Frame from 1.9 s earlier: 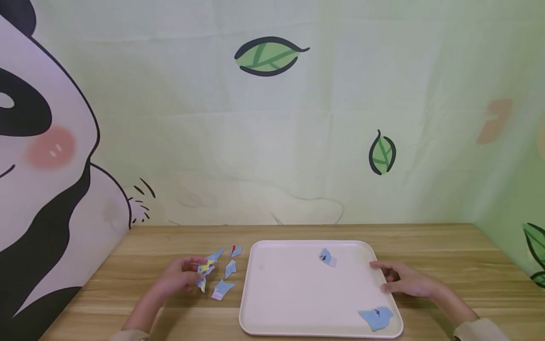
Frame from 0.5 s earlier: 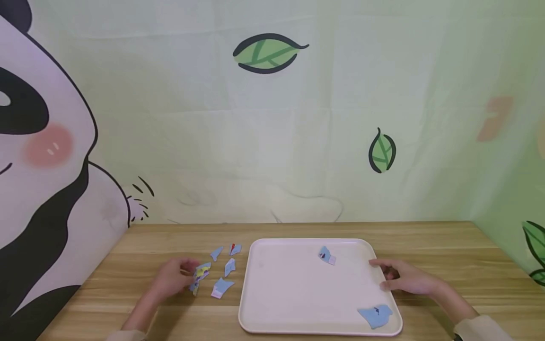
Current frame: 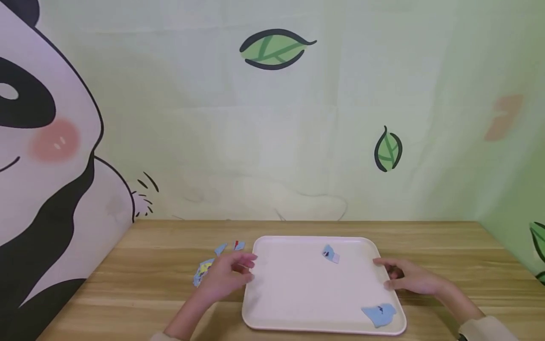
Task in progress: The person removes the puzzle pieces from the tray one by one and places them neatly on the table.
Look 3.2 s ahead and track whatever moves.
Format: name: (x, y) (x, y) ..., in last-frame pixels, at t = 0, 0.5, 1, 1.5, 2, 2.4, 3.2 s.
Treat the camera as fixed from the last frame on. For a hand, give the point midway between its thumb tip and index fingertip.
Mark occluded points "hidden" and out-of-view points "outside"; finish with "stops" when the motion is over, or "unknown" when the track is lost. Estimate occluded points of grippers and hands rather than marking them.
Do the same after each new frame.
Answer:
large light blue puzzle piece: (380, 314) (380, 314) (380, 314) (383, 314) (384, 313) (378, 312) (322, 286)
left hand: (254, 260) (317, 280) (357, 293) (370, 301) (372, 304) (370, 306) (318, 275)

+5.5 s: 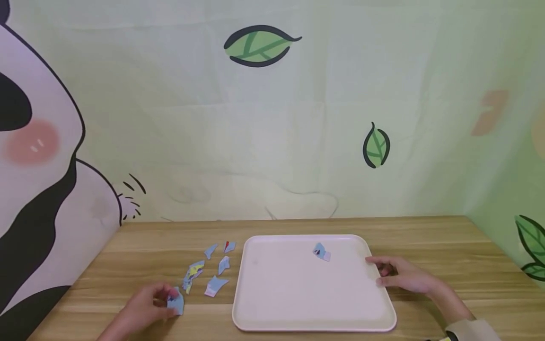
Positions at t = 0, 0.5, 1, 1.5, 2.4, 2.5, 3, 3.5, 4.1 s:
left hand: (182, 294) (182, 295) (192, 287) (240, 266) (309, 232) (314, 232) (317, 233) (318, 241) (318, 244)

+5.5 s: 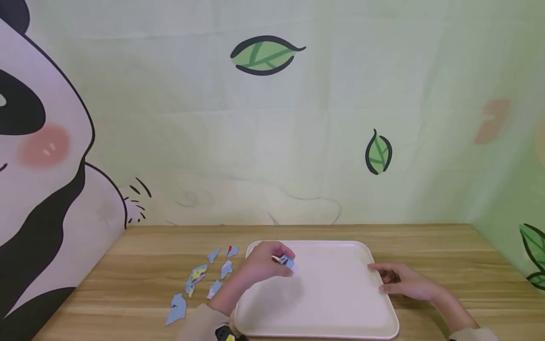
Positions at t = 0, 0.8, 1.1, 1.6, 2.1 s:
blue puzzle piece with white edge and dark mark: (286, 262) (231, 287) (218, 298) (210, 316) (209, 317)
left hand: (288, 258) (236, 277) (225, 287) (217, 304) (215, 305)

